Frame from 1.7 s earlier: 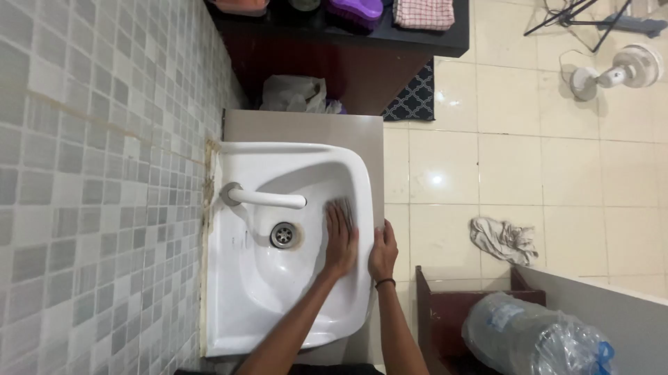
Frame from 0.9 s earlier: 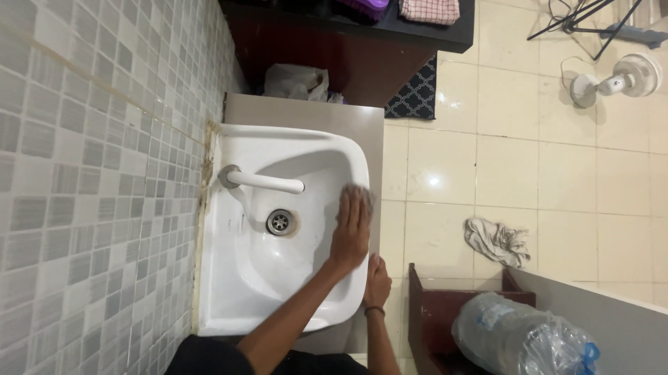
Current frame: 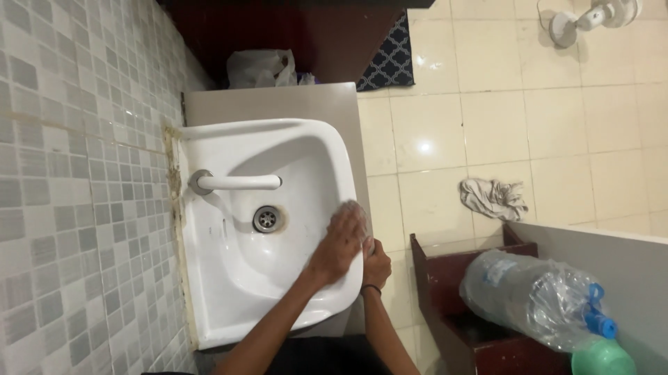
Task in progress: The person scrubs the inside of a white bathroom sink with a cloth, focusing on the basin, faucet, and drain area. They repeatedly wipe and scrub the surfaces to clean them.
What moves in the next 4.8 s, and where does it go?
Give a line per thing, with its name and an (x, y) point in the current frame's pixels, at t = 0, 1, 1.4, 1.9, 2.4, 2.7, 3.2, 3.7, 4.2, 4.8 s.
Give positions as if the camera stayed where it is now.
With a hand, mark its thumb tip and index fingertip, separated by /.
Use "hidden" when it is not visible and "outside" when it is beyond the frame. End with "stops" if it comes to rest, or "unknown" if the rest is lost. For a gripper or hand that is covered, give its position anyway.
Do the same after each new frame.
small grey checked cleaning cloth: (351, 217) (319, 153) (315, 195) (311, 179) (323, 199) (295, 231) (347, 143) (343, 210) (340, 211) (325, 135)
left hand: (360, 242)/(362, 216) (323, 176)/(320, 152) (312, 212)/(316, 183) (320, 190)/(310, 167) (330, 220)/(320, 195) (307, 245)/(295, 222) (343, 160)/(353, 137) (358, 238)/(365, 215) (364, 243)/(361, 217) (347, 168)/(344, 144)
right hand: (368, 238)/(368, 241) (373, 243)/(370, 250) (370, 243)/(371, 248) (373, 247)/(374, 251) (373, 248)/(371, 256) (371, 248)/(370, 254) (372, 247)/(372, 252) (365, 246)/(366, 251) (364, 245)/(367, 249) (357, 237)/(357, 241)

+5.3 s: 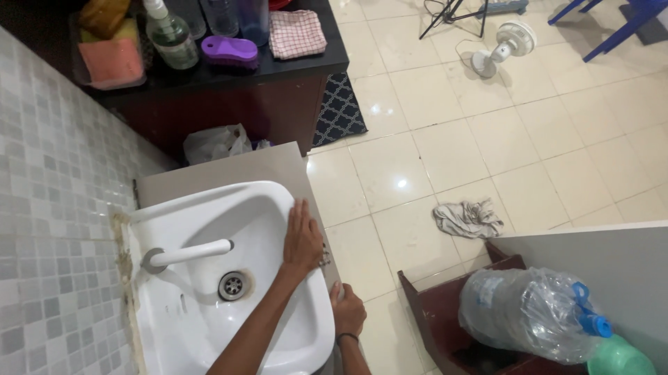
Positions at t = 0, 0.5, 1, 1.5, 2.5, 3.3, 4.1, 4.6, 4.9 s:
small grey checked cleaning cloth: (319, 248) (302, 212) (282, 206) (271, 180) (298, 245) (317, 323) (292, 205) (285, 206) (306, 251)
left hand: (317, 227)/(311, 218) (307, 214)/(285, 191) (308, 221)/(300, 195) (305, 189)/(290, 166) (329, 260)/(318, 230) (355, 332)/(336, 308) (315, 218)/(304, 195) (310, 213)/(294, 192) (335, 263)/(324, 239)
right hand: (337, 283)/(339, 288) (336, 283)/(341, 286) (336, 281)/(341, 285) (340, 279)/(344, 285) (341, 280)/(343, 289) (347, 301)/(349, 302) stops

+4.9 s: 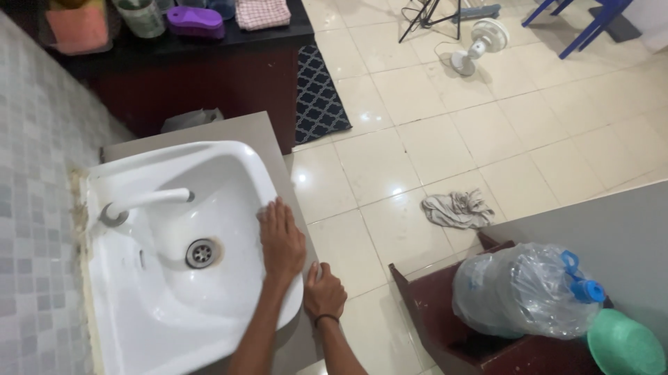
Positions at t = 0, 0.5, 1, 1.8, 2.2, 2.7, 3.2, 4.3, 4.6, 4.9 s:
small grey checked cleaning cloth: (267, 216) (275, 282) (258, 218) (239, 169) (265, 223) (263, 312) outside (154, 369) (137, 347) (128, 311)
left hand: (296, 227)/(285, 204) (303, 288)/(298, 268) (287, 222)/(269, 200) (269, 166)/(251, 150) (297, 227)/(277, 206) (292, 319)/(276, 296) outside/(136, 362) (182, 369)/(159, 360) (178, 351)/(139, 334) (174, 317)/(131, 301)
right hand: (314, 264)/(317, 269) (308, 273)/(316, 276) (314, 272)/(321, 274) (316, 270)/(321, 273) (320, 270)/(326, 274) (310, 280)/(316, 286) (308, 284)/(314, 291) (309, 277)/(315, 283) (311, 283)/(318, 286) (322, 281)/(328, 286)

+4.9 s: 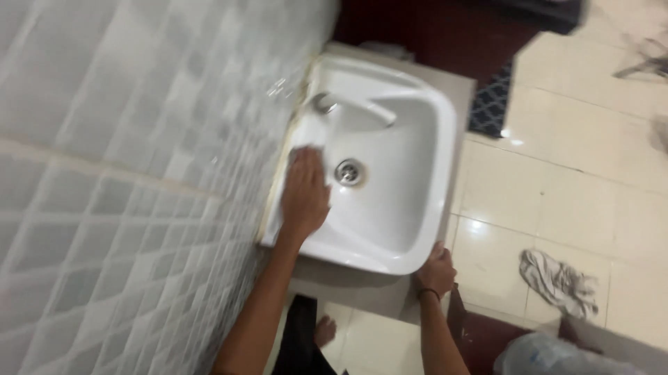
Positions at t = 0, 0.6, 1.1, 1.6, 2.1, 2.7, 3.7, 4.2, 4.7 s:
small grey checked cleaning cloth: (306, 159) (318, 109) (341, 79) (357, 86) (368, 113) (359, 127) (346, 121) (354, 118) (377, 130)
left hand: (329, 188)/(314, 153) (329, 128)/(331, 101) (348, 79)/(337, 69) (390, 106)/(384, 103) (365, 77)/(360, 94) (386, 131)/(378, 127) (383, 121)/(373, 129) (389, 114)/(383, 124) (392, 98)/(379, 114)

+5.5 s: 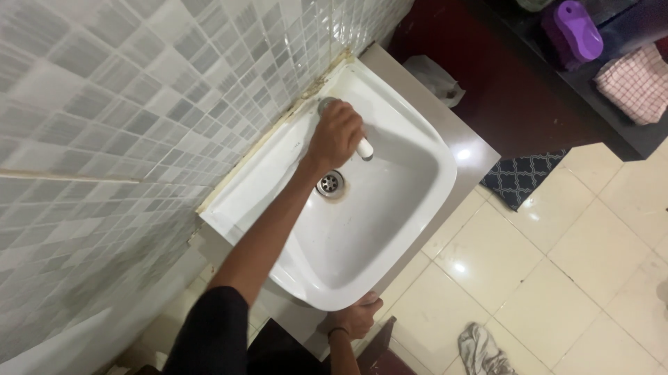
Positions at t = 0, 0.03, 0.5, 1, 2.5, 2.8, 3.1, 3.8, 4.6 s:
small grey checked cleaning cloth: (328, 106) (329, 107) hidden hidden (326, 118) (323, 120) (341, 148) (337, 133) (337, 106)
left hand: (364, 128)/(358, 127) (365, 128)/(360, 128) (360, 128)/(354, 131) (376, 147)/(369, 145) (364, 146)/(359, 141) (364, 142)/(359, 140) (344, 164)/(356, 154) (363, 147)/(364, 136) (356, 89)/(341, 64)
right hand: (373, 291)/(367, 302) (373, 290)/(367, 301) (374, 292)/(368, 302) (375, 290)/(370, 301) (364, 281)/(359, 288) (361, 286)/(361, 291) (358, 296)/(356, 296) (475, 236)/(473, 230) (459, 97)/(457, 100)

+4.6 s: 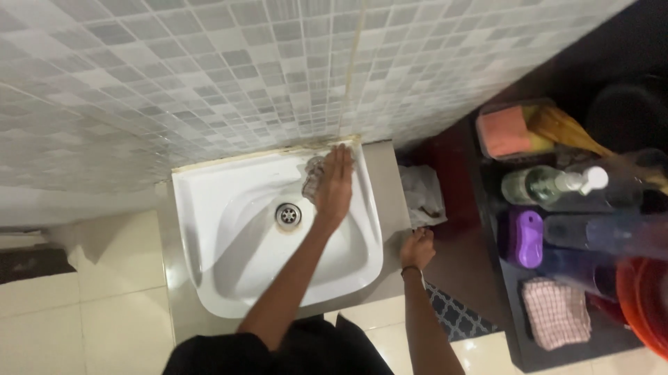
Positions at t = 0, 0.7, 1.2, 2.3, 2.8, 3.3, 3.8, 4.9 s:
small grey checked cleaning cloth: (322, 175) (353, 173) (354, 160) (317, 159) (298, 183) (339, 136) (352, 171) (351, 203)
left hand: (344, 173)/(344, 150) (365, 179)/(357, 170) (363, 166)/(354, 152) (322, 173)/(322, 163) (318, 171)/(315, 161) (367, 145)/(354, 131) (382, 188)/(363, 163) (389, 214)/(356, 197)

